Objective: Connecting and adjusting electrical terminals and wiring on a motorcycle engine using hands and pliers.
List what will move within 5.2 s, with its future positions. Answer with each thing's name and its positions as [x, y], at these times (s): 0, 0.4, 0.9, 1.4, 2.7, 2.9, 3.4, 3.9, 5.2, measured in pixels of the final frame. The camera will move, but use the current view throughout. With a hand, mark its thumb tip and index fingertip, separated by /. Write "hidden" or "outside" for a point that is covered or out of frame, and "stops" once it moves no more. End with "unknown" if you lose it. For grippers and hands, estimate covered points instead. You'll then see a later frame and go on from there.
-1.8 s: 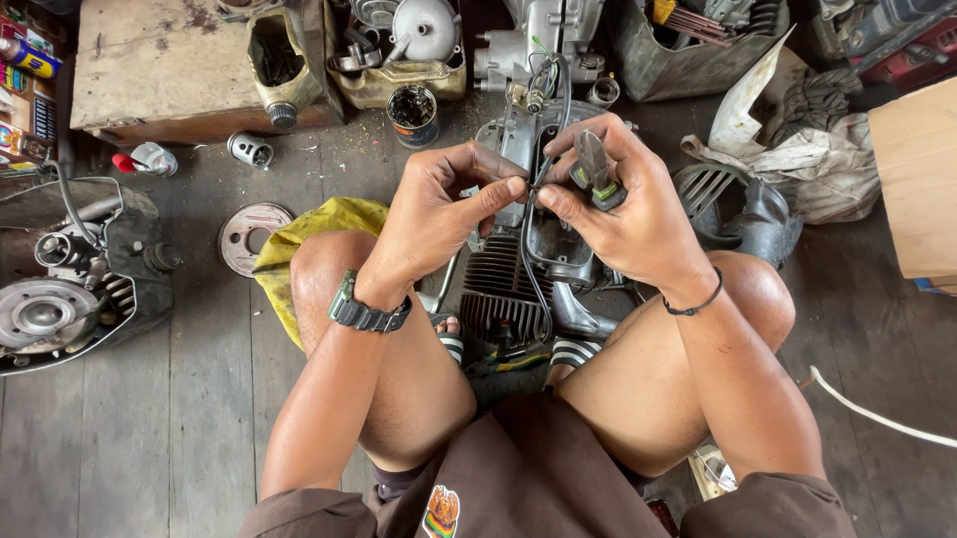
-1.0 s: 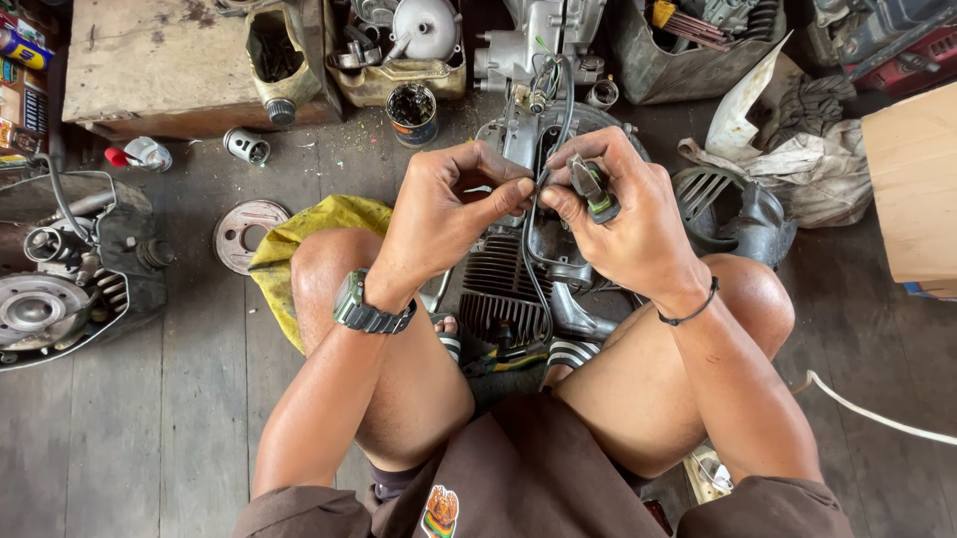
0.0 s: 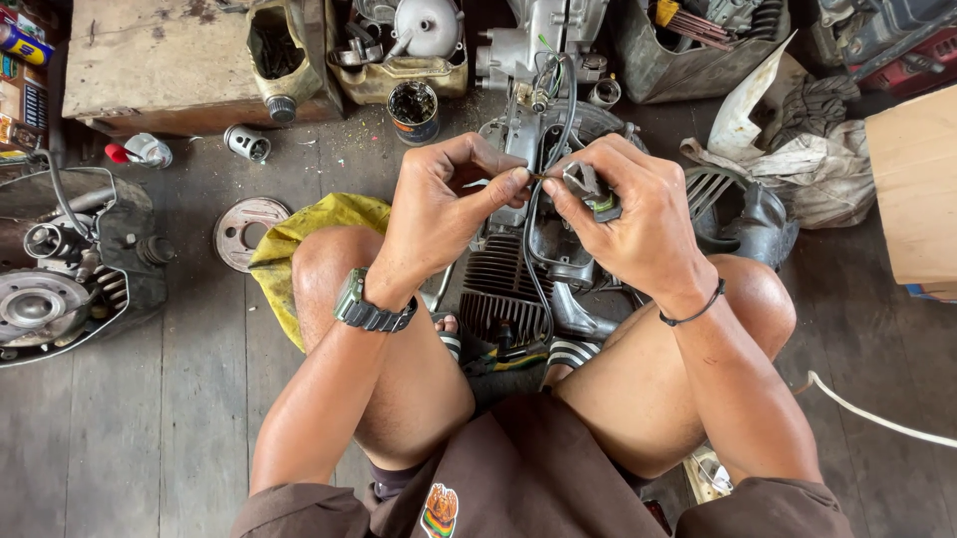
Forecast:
green and black handled pliers: [589, 187] [592, 194] [593, 193] [613, 174] [613, 186] [613, 189] [619, 169] [626, 170] [628, 167]
thin yellow wire: [537, 176] [536, 180] [538, 181] [545, 170] [549, 167] [550, 170] [570, 165] [577, 161] [582, 155]
left hand: [528, 174]/[519, 179] [528, 175]/[518, 180] [530, 179]/[521, 184] [527, 165]/[535, 150] [536, 164]/[539, 149] [538, 169]/[540, 156] [529, 158]/[535, 143] [526, 154]/[533, 143] [525, 151]/[536, 152]
right hand: [554, 179]/[557, 179] [550, 183]/[553, 182] [549, 186]/[558, 187] [552, 183]/[559, 186] [561, 169]/[566, 174] [559, 171]/[561, 178] [552, 173]/[559, 169] [563, 158]/[566, 163] [566, 152]/[570, 160]

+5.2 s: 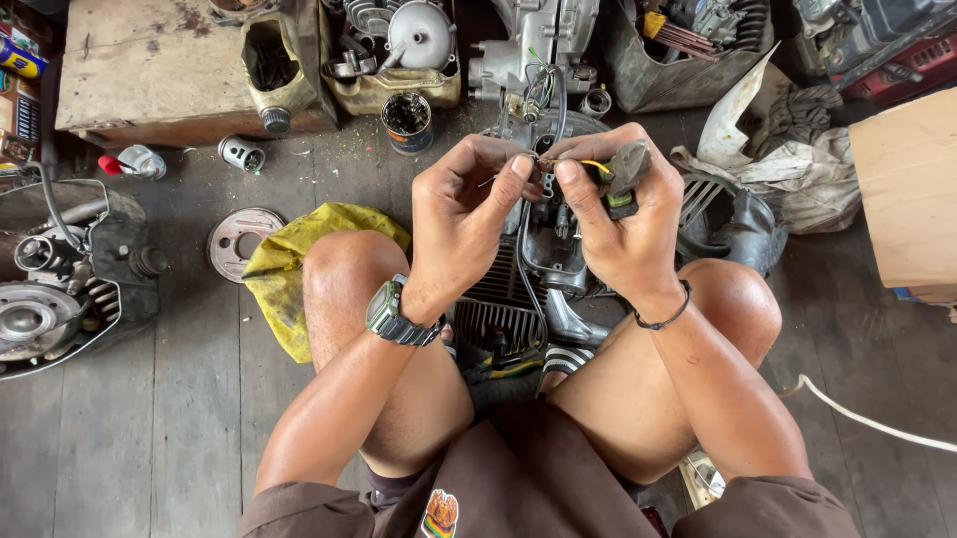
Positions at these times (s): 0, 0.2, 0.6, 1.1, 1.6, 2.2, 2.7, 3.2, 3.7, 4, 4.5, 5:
green and black handled pliers: [622, 175] [626, 170] [635, 162] [642, 165] [627, 163] [612, 176] [589, 195] [582, 189] [588, 185] [577, 195] [578, 226] [526, 299]
thin yellow wire: [577, 163] [583, 161] [599, 159] [603, 164] [589, 164] [566, 170] [532, 176] [520, 177] [516, 182] [510, 183] [513, 208] [504, 251]
left hand: [522, 159]/[532, 160] [522, 159]/[531, 166] [509, 143]/[517, 158] [508, 150]/[512, 156] [510, 169]/[503, 162] [526, 172]/[528, 160] [518, 172]/[521, 171] [512, 181]/[517, 161] [507, 192]/[516, 187] [495, 189]/[503, 192] [498, 216]/[504, 218] [486, 259]/[481, 265]
right hand: [562, 160]/[566, 168] [564, 161]/[567, 171] [574, 154]/[571, 162] [579, 163]/[585, 173] [564, 169]/[564, 174] [545, 172]/[551, 169] [535, 176]/[539, 171] [524, 185]/[527, 187] [532, 186]/[531, 190] [535, 176]/[537, 181] [527, 203]/[528, 202] [526, 259]/[520, 250]

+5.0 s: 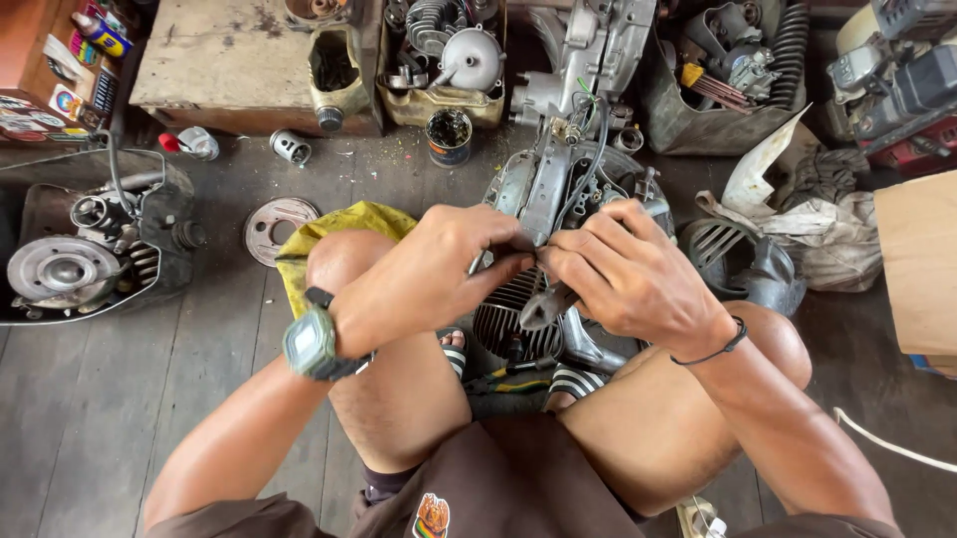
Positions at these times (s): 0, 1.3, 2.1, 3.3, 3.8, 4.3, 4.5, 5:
green and black handled pliers: [553, 299] [575, 278] [564, 350] [553, 270] [553, 329] [551, 254] [544, 268] [518, 299]
thin yellow wire: [537, 251] [526, 264] [518, 291] [500, 265] [496, 271] [502, 257] [465, 271] [440, 315]
left hand: [519, 257]/[514, 262] [498, 270]/[498, 268] [491, 304]/[488, 292] [466, 282]/[467, 278] [470, 292]/[471, 280] [476, 267]/[473, 264] [449, 302]/[428, 289] [410, 335]/[389, 334]
right hand: [557, 261]/[551, 253] [546, 268]/[545, 260] [532, 291]/[541, 288] [521, 264]/[517, 261] [516, 276]/[506, 264] [519, 256]/[516, 264] [501, 284]/[489, 256] [476, 309]/[467, 304]

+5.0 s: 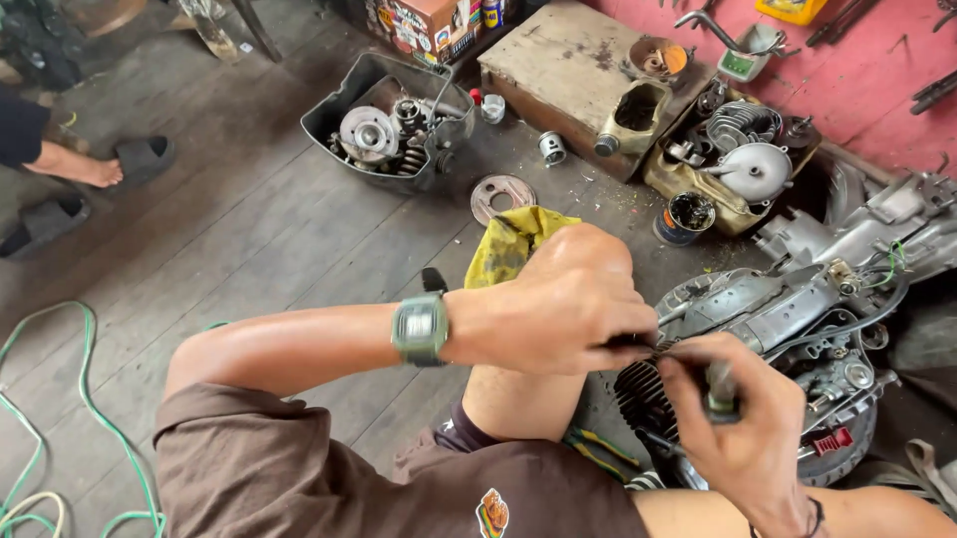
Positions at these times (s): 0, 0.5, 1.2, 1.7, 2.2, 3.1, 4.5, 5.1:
green and black handled pliers: [721, 392] [684, 441] [749, 406] [745, 454] [697, 426] [687, 402] [789, 347] [780, 353]
thin yellow wire: [656, 351] [637, 370] [690, 381] [684, 401] [657, 300] [687, 314] [720, 339] [726, 367]
left hand: [640, 346]/[626, 333] [609, 371]/[611, 369] [659, 365]/[663, 365] [653, 400]/[652, 393] [645, 306]/[651, 297] [687, 318]/[691, 320] [699, 336]/[685, 320] [699, 365]/[709, 360]
right hand: [672, 370]/[671, 361] [670, 448]/[652, 375] [712, 392]/[706, 392] [702, 423]/[708, 405] [693, 409]/[687, 376] [690, 423]/[697, 411] [723, 357]/[788, 328] [727, 379]/[757, 343]

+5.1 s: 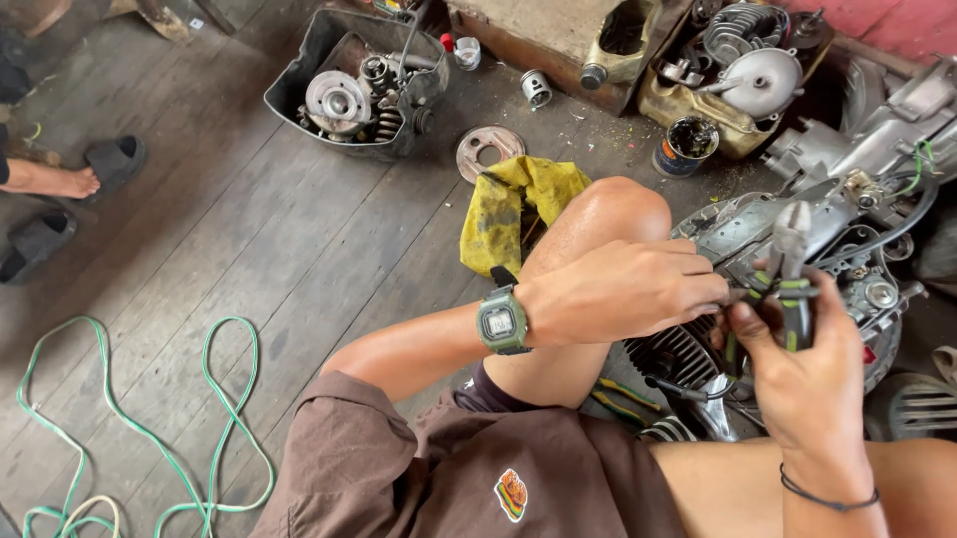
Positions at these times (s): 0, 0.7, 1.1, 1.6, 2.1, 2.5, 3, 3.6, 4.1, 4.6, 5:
green and black handled pliers: [787, 279] [835, 281] [821, 300] [807, 352] [795, 336] [828, 333] [859, 333] [841, 347] [842, 354] [846, 333] [834, 385]
thin yellow wire: [727, 303] [738, 287] [770, 283] [762, 323] [733, 320] [760, 323] [775, 322] [767, 333] [767, 336] [782, 336] [778, 347]
left hand: [694, 306]/[705, 300] [707, 279]/[693, 261] [742, 293]/[758, 280] [739, 324]/[745, 320] [713, 319]/[708, 311] [721, 319]/[731, 315] [745, 324]/[759, 320] [739, 333]/[752, 324] [742, 336]/[742, 330] [743, 332]/[752, 326] [753, 342]/[758, 342]
right hand: [731, 314]/[761, 271] [758, 309]/[822, 265] [780, 292]/[840, 267] [776, 330]/[830, 313] [738, 336]/[795, 312] [787, 346]/[803, 318] [788, 326]/[862, 309] [774, 338]/[854, 327] [776, 343]/[855, 332] [789, 347]/[815, 315] [787, 348]/[852, 355]

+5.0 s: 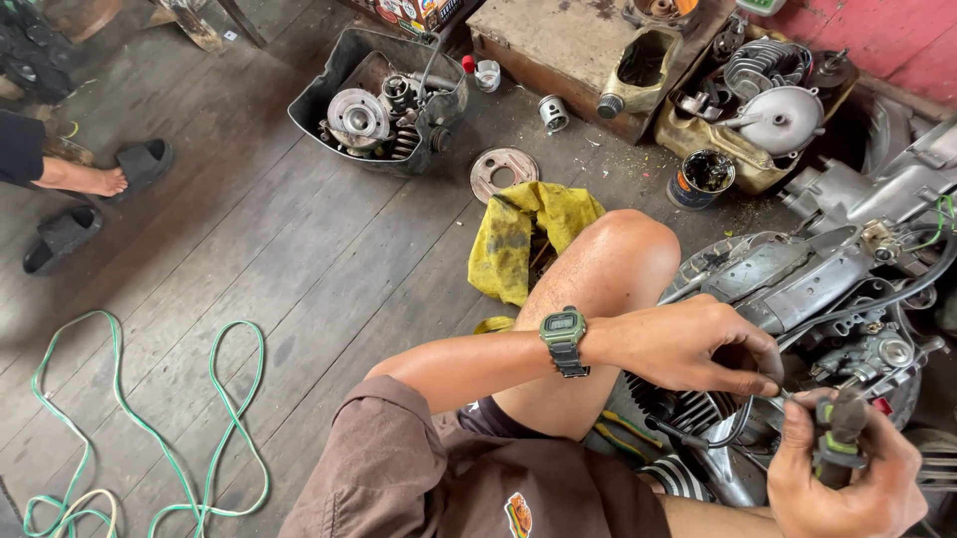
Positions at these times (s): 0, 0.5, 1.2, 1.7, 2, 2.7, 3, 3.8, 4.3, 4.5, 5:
green and black handled pliers: [840, 436] [884, 417] [858, 412] [753, 415] [744, 405] [851, 353] [795, 361] [823, 372] [882, 372] [887, 376] [911, 390]
thin yellow wire: [783, 395] [795, 393] [785, 398] [727, 287] [726, 270] [754, 316] [768, 348] [782, 351] [797, 366] [804, 374] [824, 392]
left hand: [759, 389]/[763, 389] [763, 395]/[774, 392] [766, 403]/[761, 388] [721, 290]/[729, 286] [719, 273]/[723, 272] [744, 306]/[749, 309] [763, 348]/[747, 350] [762, 352]/[768, 351] [771, 369]/[780, 370] [782, 374]/[790, 378] [793, 391]/[806, 394]
right hand: [793, 395]/[859, 408] [813, 402]/[879, 391] [792, 413]/[828, 402] [748, 438]/[769, 396] [739, 428]/[756, 396] [799, 346]/[860, 315] [769, 349]/[806, 329] [793, 360]/[841, 340] [810, 388]/[858, 351] [813, 393]/[865, 352] [844, 412]/[890, 365]

